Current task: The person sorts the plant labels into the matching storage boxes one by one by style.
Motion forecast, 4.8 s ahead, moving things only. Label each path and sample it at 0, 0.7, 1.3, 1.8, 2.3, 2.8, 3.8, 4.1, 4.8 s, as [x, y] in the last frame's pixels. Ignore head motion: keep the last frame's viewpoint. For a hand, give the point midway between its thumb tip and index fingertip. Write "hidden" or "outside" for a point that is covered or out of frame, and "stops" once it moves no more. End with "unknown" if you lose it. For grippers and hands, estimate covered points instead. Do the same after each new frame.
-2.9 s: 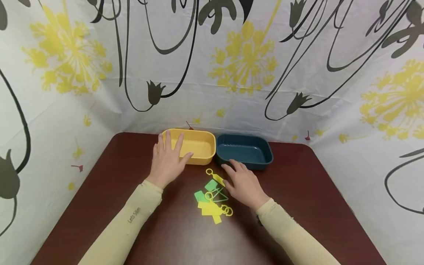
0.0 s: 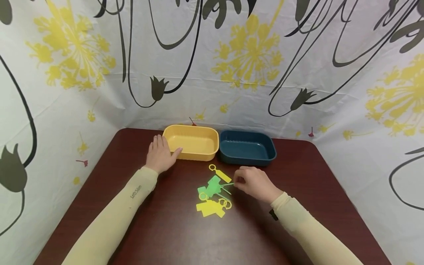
green plant label with stem: [219, 188] [224, 172] [227, 158] [230, 152] [232, 145] [234, 144] [234, 148] stops
right hand: [238, 185] [242, 171] [244, 159] [246, 152] [247, 146] [249, 146] [250, 149] stops

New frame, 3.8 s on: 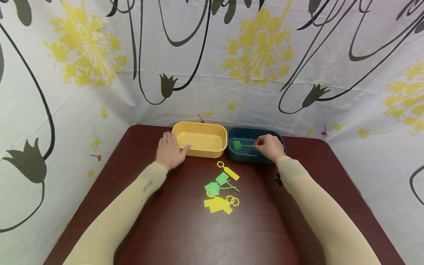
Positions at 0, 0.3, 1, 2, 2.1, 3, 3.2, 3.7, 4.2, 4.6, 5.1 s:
right hand: [259, 147] [260, 148] [260, 147] [256, 144] [255, 144] [244, 153] [242, 155] [235, 164] [232, 173] [231, 177] [230, 181]

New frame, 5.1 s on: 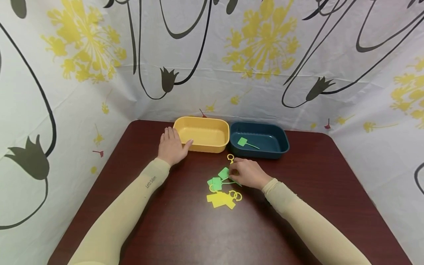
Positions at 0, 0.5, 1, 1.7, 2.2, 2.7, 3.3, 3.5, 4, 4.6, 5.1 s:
green plant label with stem: [221, 183] [220, 183] [216, 174] [215, 171] [214, 168] [216, 163] [220, 156] [222, 154] [225, 150] [229, 146] [234, 140]
right hand: [233, 177] [234, 177] [235, 174] [233, 171] [233, 168] [236, 163] [240, 158] [241, 157] [244, 154] [248, 149] [253, 144]

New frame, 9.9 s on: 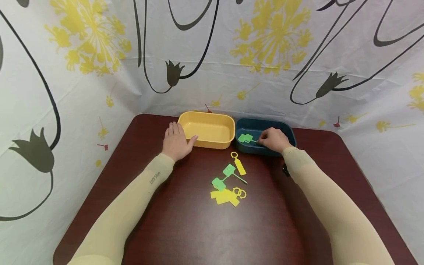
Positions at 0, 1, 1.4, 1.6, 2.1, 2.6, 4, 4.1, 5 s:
right hand: [262, 143] [263, 136] [260, 136] [257, 136] [250, 141] [244, 149] [235, 172] stops

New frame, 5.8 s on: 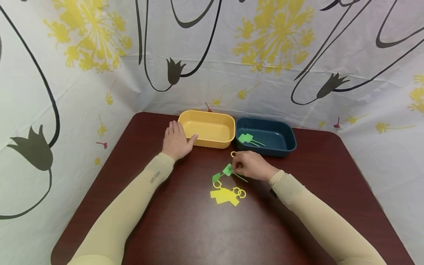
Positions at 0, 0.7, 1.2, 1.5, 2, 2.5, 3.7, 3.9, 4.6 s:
green plant label with stem: [220, 175] [222, 169] [225, 162] [228, 156] [234, 149] [240, 141] [248, 136] [250, 137] [250, 139]
right hand: [237, 171] [241, 165] [243, 160] [247, 156] [254, 150] [259, 144] [268, 140] stops

